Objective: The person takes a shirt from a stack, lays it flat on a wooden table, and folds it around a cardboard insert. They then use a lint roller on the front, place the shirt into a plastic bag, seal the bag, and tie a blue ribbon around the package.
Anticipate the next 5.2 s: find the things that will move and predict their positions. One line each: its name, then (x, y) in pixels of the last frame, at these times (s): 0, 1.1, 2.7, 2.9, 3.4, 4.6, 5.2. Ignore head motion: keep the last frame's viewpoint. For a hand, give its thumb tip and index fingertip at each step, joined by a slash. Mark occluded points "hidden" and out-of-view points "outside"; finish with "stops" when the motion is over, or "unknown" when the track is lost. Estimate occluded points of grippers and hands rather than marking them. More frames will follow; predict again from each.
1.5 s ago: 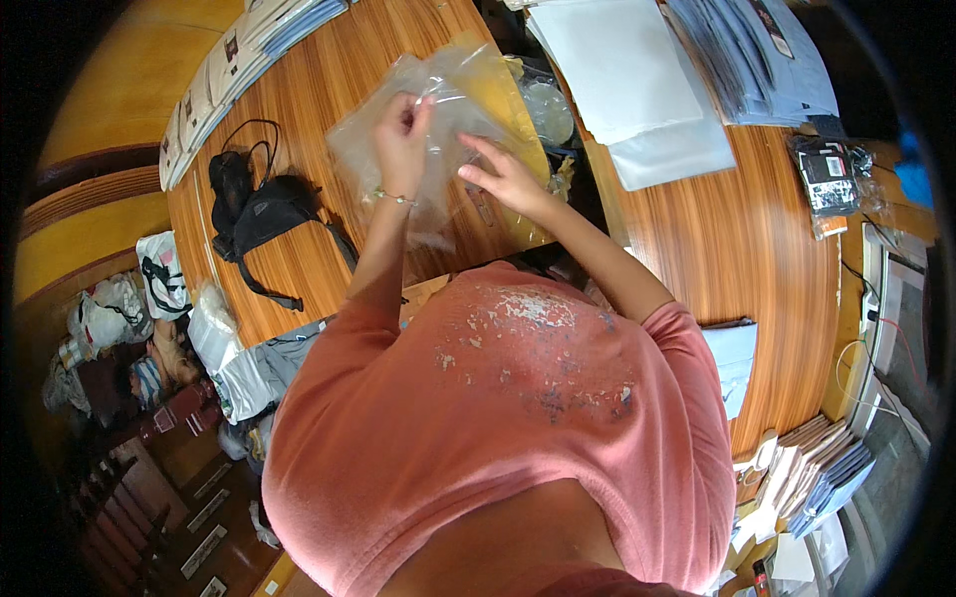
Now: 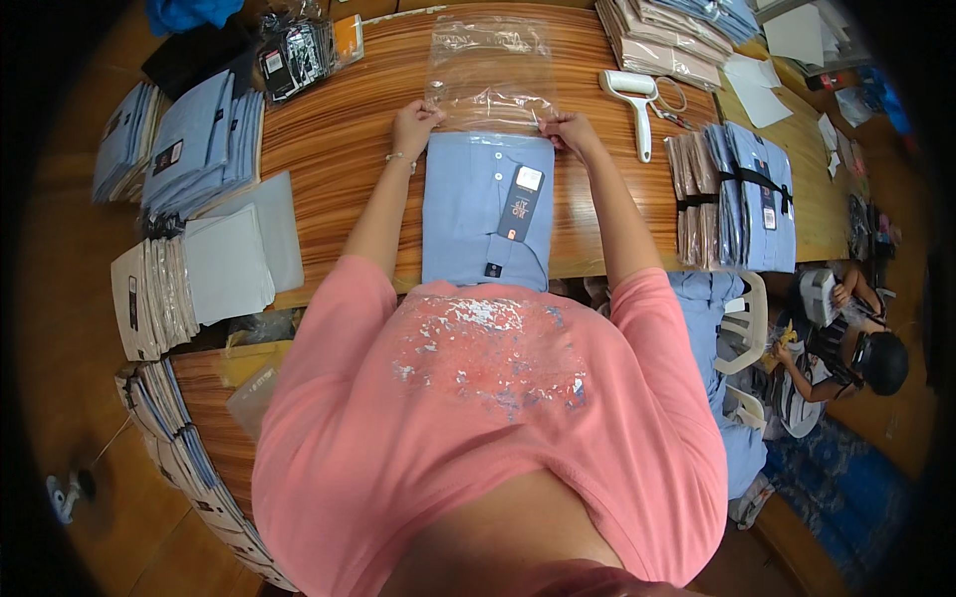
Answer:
clear plastic bag: (490, 78) (478, 109) (490, 116) (469, 110) (508, 149) (502, 145) (499, 140)
folded light blue shirt: (487, 212) (487, 212) (495, 113) (474, 108) (508, 139) (498, 137) (494, 132)
left hand: (442, 117)/(438, 114) (433, 170)/(432, 154) (462, 176)/(450, 140) (462, 148)/(440, 130) (506, 223)/(504, 205) (489, 238)/(498, 216) (496, 230)/(506, 202)
right hand: (540, 127)/(541, 129) (541, 161)/(545, 161) (514, 174)/(502, 166) (545, 166)/(547, 141) (513, 214)/(507, 195) (513, 200)/(507, 186) (510, 186)/(498, 162)

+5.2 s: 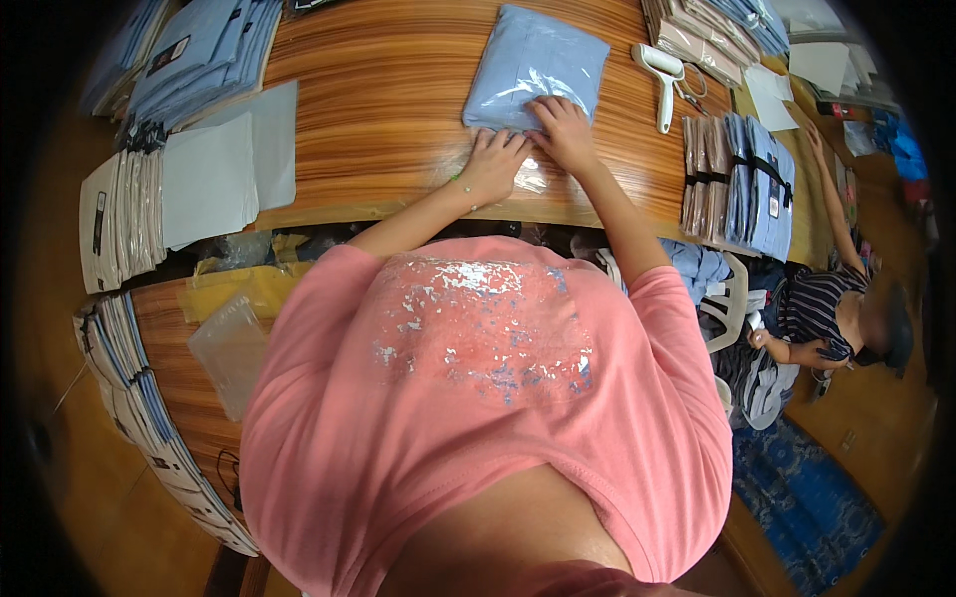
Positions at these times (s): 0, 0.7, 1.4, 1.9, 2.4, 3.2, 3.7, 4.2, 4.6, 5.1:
clear plastic bag: (533, 81) (527, 105) (527, 96) (526, 99) (527, 105) (524, 111) (527, 111) (523, 109) (525, 113) (518, 123)
folded light blue shirt: (535, 70) (530, 95) (532, 88) (529, 92) (530, 99) (529, 101) (531, 101) (528, 98) (528, 101) (521, 110)
left hand: (512, 168)/(527, 142) (536, 161)/(558, 158) (534, 168)/(557, 163) (529, 166)/(558, 157) (530, 164)/(558, 156) (530, 164)/(558, 156) (531, 165)/(559, 157) (532, 162)/(558, 152) (533, 163)/(562, 154) (438, 171)/(431, 162)
right hand: (536, 126)/(530, 101) (464, 174)/(463, 164) (464, 179)/(460, 170) (475, 213)/(473, 196) (497, 201)/(495, 187) (534, 205)/(536, 199) (541, 224)/(539, 214) (557, 258)/(564, 249) (554, 217)/(567, 212) (554, 219)/(557, 215)

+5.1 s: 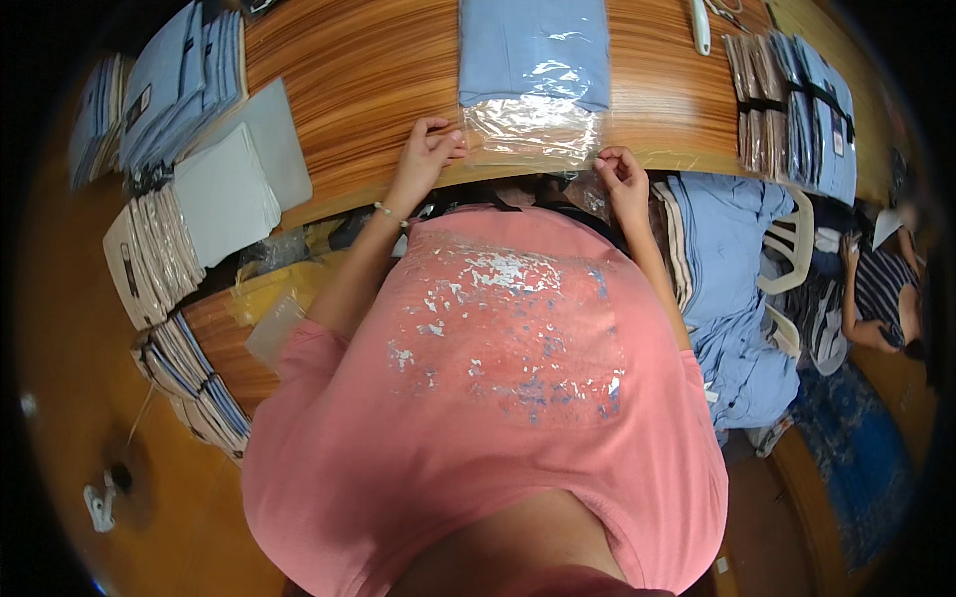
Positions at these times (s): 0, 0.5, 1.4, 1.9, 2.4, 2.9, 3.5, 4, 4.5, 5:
left hand: (456, 132)/(447, 123) (464, 149)/(452, 151) (468, 171)/(457, 167) (460, 168)/(451, 171) (449, 173)/(444, 175) (442, 173)/(440, 177) (460, 165)/(443, 165) (443, 170)/(439, 174) (449, 186)/(449, 164) (436, 181)/(462, 168)
right hand: (597, 162)/(599, 158) (598, 164)/(595, 158) (585, 175)/(559, 153) (586, 180)/(557, 154) (495, 156)/(472, 142) (489, 162)/(458, 144) (490, 163)/(459, 145) (492, 164)/(459, 146) (498, 127)/(468, 124) (622, 134)/(613, 123)

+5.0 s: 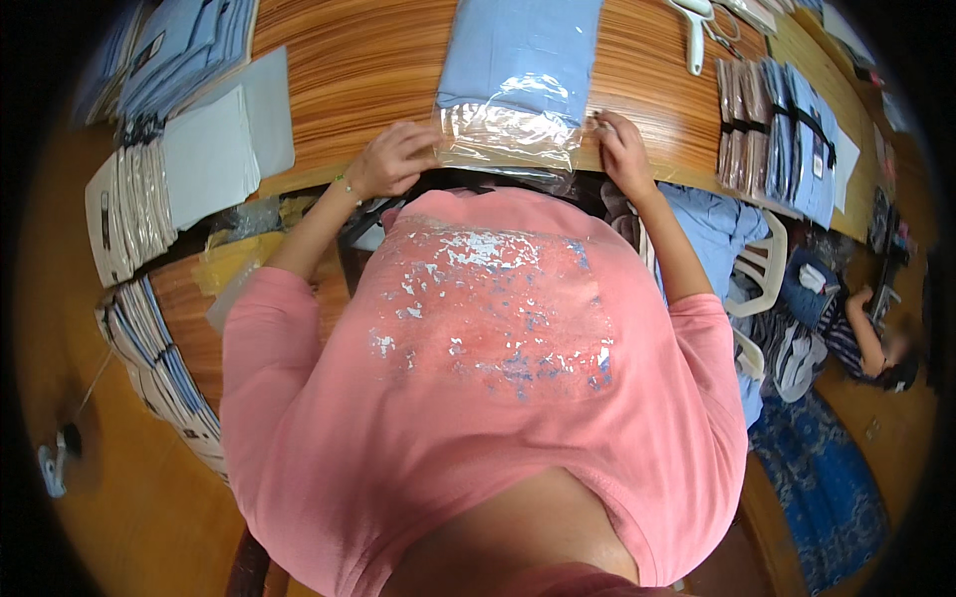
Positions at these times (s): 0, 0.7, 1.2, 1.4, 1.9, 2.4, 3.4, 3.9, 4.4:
clear plastic bag: (517, 64) (520, 61) (519, 56) (522, 45) (530, 35) (545, 29) stops
folded light blue shirt: (518, 54) (522, 49) (522, 46) (522, 42) (530, 35) (545, 29) stops
left hand: (416, 164)/(444, 154) (426, 119)/(449, 108) (442, 125)/(443, 116) (442, 67)/(442, 71) (458, 37)/(465, 45) (471, 0)/(478, 13) (491, 4)/(483, 10) (488, 16)/(497, 7) (477, 45)/(479, 17)
right hand: (605, 140)/(597, 128) (589, 154)/(579, 142) (571, 147)/(577, 141) (589, 102)/(594, 107) (590, 78)/(590, 80) (589, 80)/(588, 80) (605, 56)/(606, 65) (601, 55)/(607, 57) (593, 75)/(606, 56)

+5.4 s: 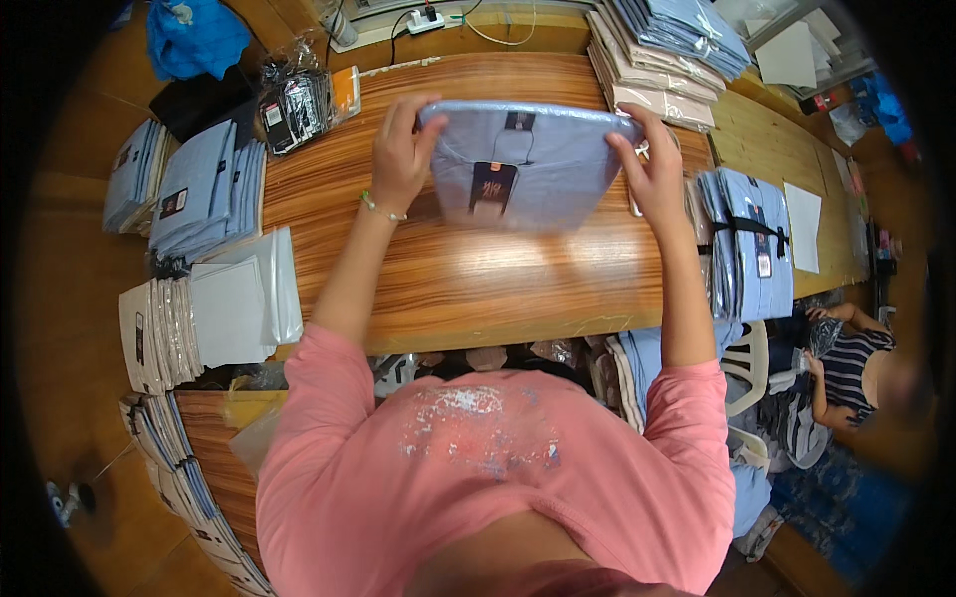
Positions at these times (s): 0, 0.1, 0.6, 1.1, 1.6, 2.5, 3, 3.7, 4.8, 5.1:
clear plastic bag: (523, 164) (506, 187) (494, 207) (495, 214) (492, 273) (482, 292) (451, 250) (440, 262) (469, 260) (459, 259)
folded light blue shirt: (523, 164) (506, 187) (494, 207) (495, 214) (492, 273) (482, 292) (451, 250) (440, 262) (469, 260) (459, 259)
left hand: (449, 123)/(438, 106) (444, 102)/(438, 94) (489, 156)/(482, 139) (489, 161)/(482, 144) (473, 226)/(464, 196) (437, 305)/(441, 288) (229, 205)/(193, 201) (229, 230)/(195, 205) (268, 379)/(273, 376) (303, 372)/(299, 370)
right hand: (612, 133)/(622, 109) (579, 120)/(583, 104) (490, 156)/(498, 139) (491, 162)/(495, 145) (512, 212)/(515, 179) (526, 272)/(520, 262) (487, 221)/(492, 222) (482, 224)/(480, 226) (440, 239)/(450, 206) (434, 231)/(445, 200)

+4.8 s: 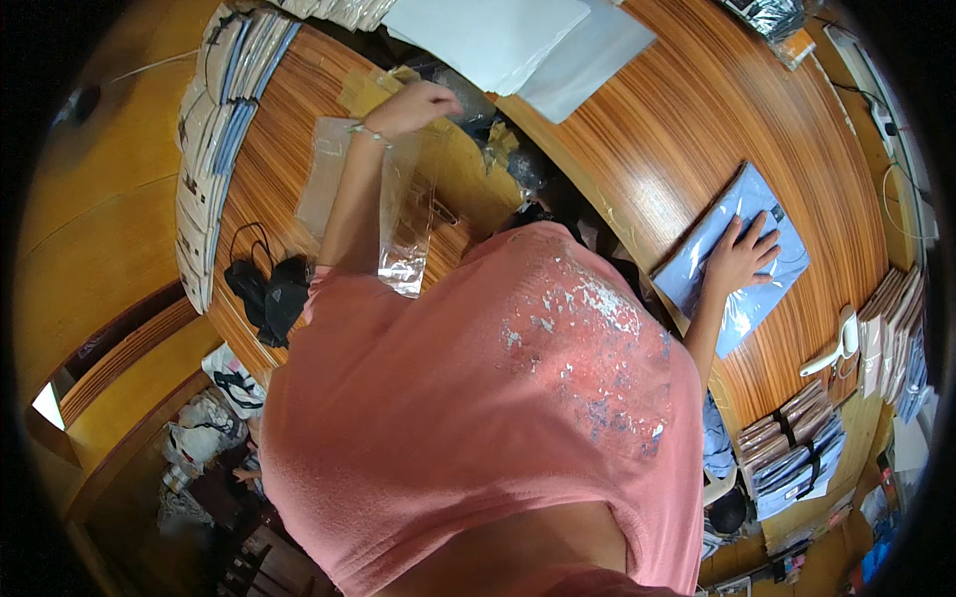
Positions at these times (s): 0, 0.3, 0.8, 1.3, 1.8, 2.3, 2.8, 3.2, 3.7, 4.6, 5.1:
blue ribbon: hidden hidden (515, 116) (736, 248) (803, 157) (682, 182) (671, 171) (668, 166) (666, 165) (664, 163) (701, 169)
small thread snips: (838, 375) (838, 375) (838, 375) (838, 375) (838, 375) (838, 375) (818, 378) (807, 380) (740, 257) (602, 165) (607, 178)
left hand: (456, 101)/(460, 103) (485, 127)/(479, 120) (472, 68)/(463, 89) (600, 151)/(585, 158) (721, 44)/(711, 38) (639, 158)/(617, 151) (594, 139)/(581, 133) (563, 125)/(558, 118) (562, 128)/(550, 128) (554, 139)/(544, 137) (526, 118)/(527, 92)
right hand: (737, 217)/(765, 213) (745, 211)/(771, 208) (513, 164)/(502, 138) (837, 363)/(829, 349) (849, 292)/(847, 292) (805, 330)/(800, 331) (831, 338)/(828, 339) (837, 349)/(839, 359) (746, 257)/(737, 250) (600, 132)/(592, 144) (596, 133)/(591, 139)

